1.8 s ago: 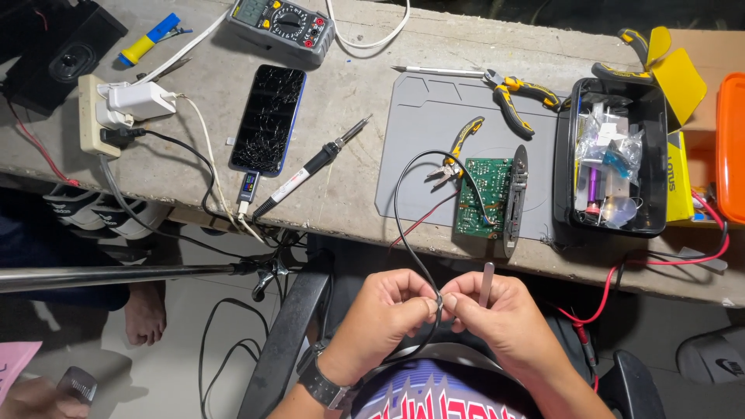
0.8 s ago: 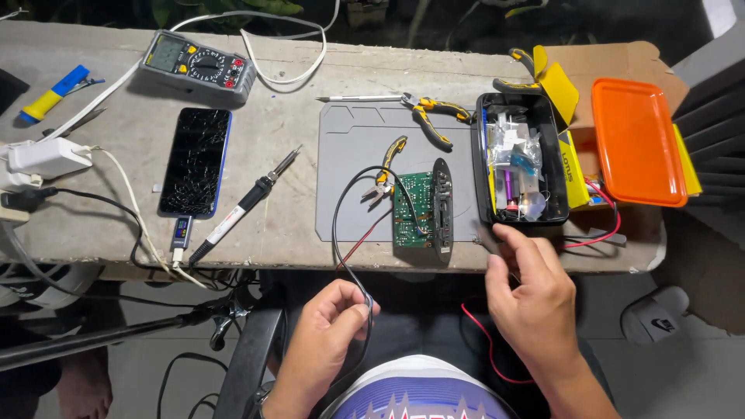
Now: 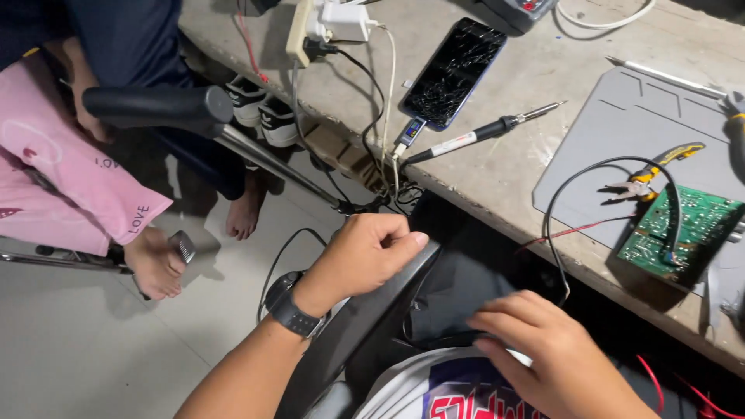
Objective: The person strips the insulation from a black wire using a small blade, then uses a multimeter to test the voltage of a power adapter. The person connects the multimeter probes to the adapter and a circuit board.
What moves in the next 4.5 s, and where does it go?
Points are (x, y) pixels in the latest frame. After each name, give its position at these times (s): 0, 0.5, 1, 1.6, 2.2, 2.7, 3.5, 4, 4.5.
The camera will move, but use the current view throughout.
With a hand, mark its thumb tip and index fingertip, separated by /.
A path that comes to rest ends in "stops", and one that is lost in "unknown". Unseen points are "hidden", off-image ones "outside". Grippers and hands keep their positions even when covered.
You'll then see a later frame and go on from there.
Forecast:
black power cord with two-pin plug: (563, 285) (455, 320) (468, 300) (451, 293) (412, 229) (445, 220) (505, 263) (497, 242) (512, 267)
left hand: (420, 237)/(387, 258) (400, 274)/(441, 260) (493, 336)/(494, 334) (428, 286)/(462, 236) (424, 258)/(437, 259) (426, 250)/(434, 228) (492, 283)/(502, 257) (487, 263)/(501, 247) (539, 277)/(569, 302)
right hand: (476, 341)/(467, 326) (522, 347)/(505, 344) (560, 314)/(510, 280) outside (645, 411)/outside (475, 329)/(472, 307) (689, 353)/(665, 336) (598, 328)/(578, 317) (551, 337)/(481, 344)

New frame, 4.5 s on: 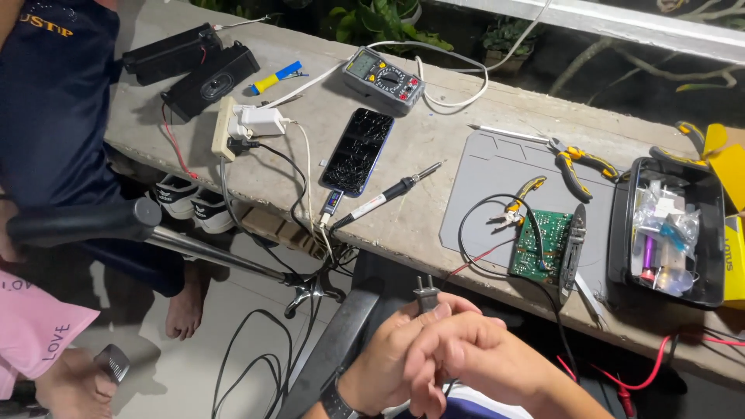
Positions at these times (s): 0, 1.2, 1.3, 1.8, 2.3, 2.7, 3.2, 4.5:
black power cord with two-pin plug: (427, 301) (369, 260) (367, 258) (409, 256) (414, 278) (555, 295) (554, 306) (561, 314)
gray digital multimeter: (383, 80) (374, 70) (373, 67) (501, 208) (462, 291) (422, 274) (425, 278) (443, 281)
left hand: (447, 304)/(477, 320) (396, 262)/(406, 260) (393, 260)/(403, 257) (404, 255)/(437, 253) (428, 273)/(453, 272) (385, 252)/(423, 254) (389, 251)/(442, 260) (407, 251)/(453, 258)
right hand: (453, 350)/(412, 376) (379, 102)/(388, 62) (380, 95)/(388, 53) (489, 249)/(518, 186) (485, 321)/(492, 278) (439, 321)/(450, 261) (450, 305)/(445, 293) (452, 303)/(451, 290)

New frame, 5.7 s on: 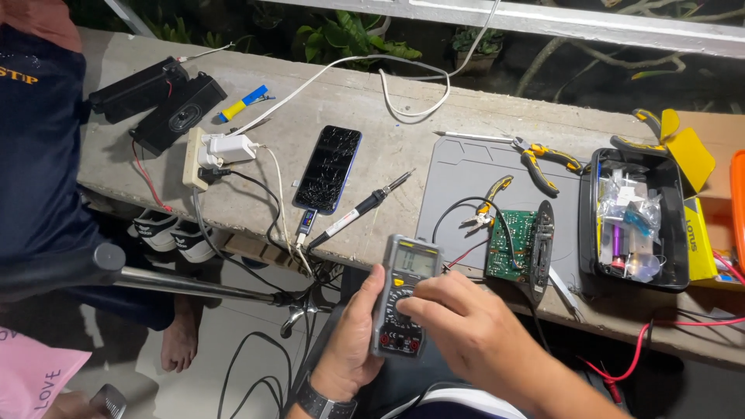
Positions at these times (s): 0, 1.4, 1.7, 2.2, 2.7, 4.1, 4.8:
black power cord with two-pin plug: (537, 326) (383, 244) (382, 242) (393, 237) (392, 241) (424, 321) (383, 331)
gray digital multimeter: (406, 298) (421, 238) (420, 240) (425, 235) stops
left hand: (377, 266)/(416, 276) (398, 237)/(392, 225) (398, 236)/(393, 226) (403, 232)/(394, 219) (407, 238)/(394, 221) (440, 324)/(436, 304) (416, 322)/(416, 309)
right hand: (423, 314)/(404, 307) (428, 288)/(440, 264) (464, 277)/(453, 255) (529, 331)/(518, 311) (516, 356)/(513, 344) outside outside

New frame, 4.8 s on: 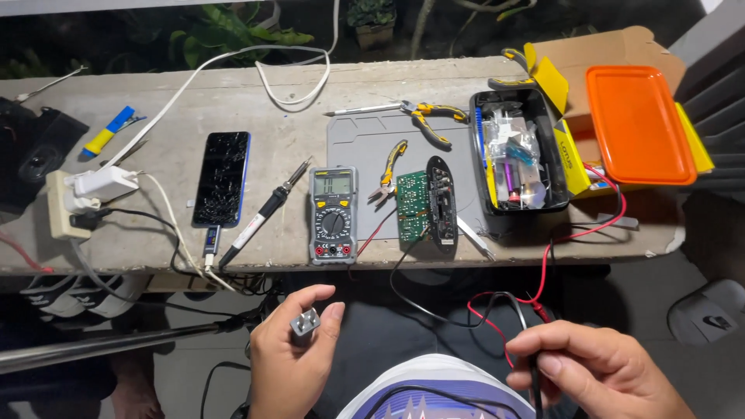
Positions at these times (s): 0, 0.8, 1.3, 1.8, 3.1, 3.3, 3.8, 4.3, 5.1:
black power cord with two-pin plug: (304, 327) (323, 320) (322, 315) hidden (306, 310) (301, 308) (304, 307) (329, 313) (297, 283)
red multimeter probe lead: (544, 268) (544, 268) (543, 265) (550, 262) (471, 316) (470, 314) (471, 314) (470, 314) (431, 352)
black multimeter probe lead: (553, 247) (553, 247) (557, 236) (568, 230) (355, 292) (353, 293) (356, 306) (360, 316) (350, 309)
left hand: (336, 308)/(335, 295) (355, 308)/(351, 296) (356, 302)/(351, 289) unknown
right hand: (545, 361)/(513, 351) (583, 298)/(560, 266) (618, 206)/(634, 196) (641, 177)/(655, 168) (369, 305)/(348, 291) (378, 296)/(350, 287) (357, 309)/(349, 288) (345, 328)/(341, 287) (368, 255)/(360, 249)

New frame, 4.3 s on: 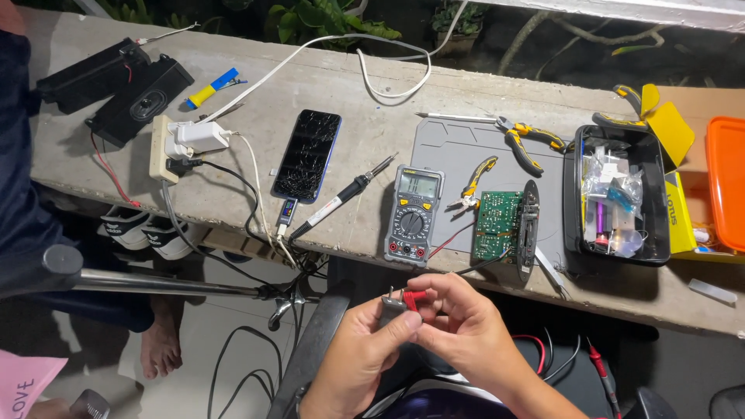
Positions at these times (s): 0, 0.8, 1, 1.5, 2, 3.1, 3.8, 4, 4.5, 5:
black power cord with two-pin plug: (392, 310) (366, 273) (375, 261) (379, 257) (377, 249) (393, 259) (383, 251) (386, 248) stops
red multimeter probe lead: (539, 347) (487, 375) (486, 372) (491, 372) (495, 374) (505, 375) (500, 369) (545, 337) (539, 336) (509, 378)
black multimeter probe lead: (421, 320) (417, 312) (417, 309) (411, 308) (405, 310) (413, 311) (407, 308) stops
left hand: (417, 314)/(428, 308) (392, 271)/(392, 252) (399, 260)/(395, 252) (404, 255)/(402, 246) (395, 249)/(392, 255) (412, 258)/(410, 256) (405, 247)/(402, 247) (407, 246)/(399, 239) (407, 247)/(398, 249) (406, 246)/(395, 247)
right hand: (407, 329)/(409, 288) (443, 262)/(435, 255) (444, 263)/(437, 256) (444, 266)/(435, 259) (446, 265)/(437, 259) (447, 266)/(439, 260) (438, 260)/(428, 253) (435, 260)/(427, 255) (424, 263)/(430, 274) (442, 276)/(427, 258)

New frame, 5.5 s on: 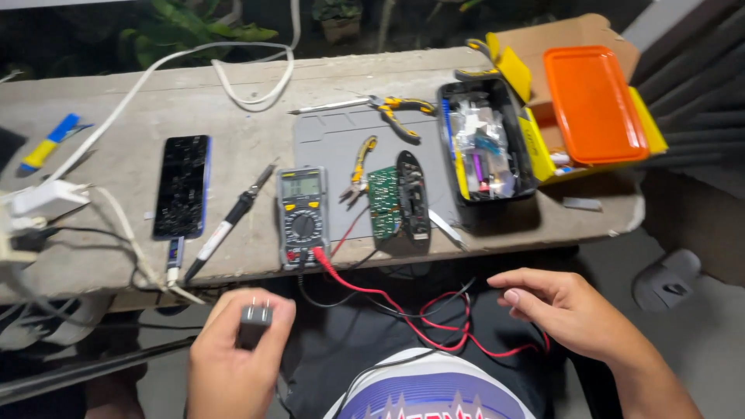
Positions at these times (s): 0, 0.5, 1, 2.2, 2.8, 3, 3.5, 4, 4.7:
black power cord with two-pin plug: (254, 324) (341, 362) (347, 360) (374, 350) (362, 304) (360, 308) (334, 318) (339, 307) (355, 306)
red multimeter probe lead: (402, 310) (433, 330) (441, 330) (430, 334) (383, 310) (384, 308) (377, 295) (374, 316) (365, 304)
black multimeter probe lead: (343, 300) (343, 300) (376, 305) (466, 310) (410, 321) (414, 323) (398, 343) (409, 346) (421, 349)
left hand: (285, 305)/(284, 311) (380, 352)/(375, 361) (388, 354)/(384, 358) (407, 355)/(408, 326) (362, 312)/(374, 281) (363, 326)/(377, 282) (342, 317)/(353, 302) (345, 306)/(360, 291) (364, 308)/(374, 291)
right hand: (509, 296)/(487, 283) (525, 315)/(523, 296) (538, 302)/(536, 297) (527, 303)/(513, 285) (436, 354)/(421, 326) (431, 351)/(414, 328) (406, 367)/(394, 345) (465, 288)/(446, 265) (385, 229)/(377, 215)

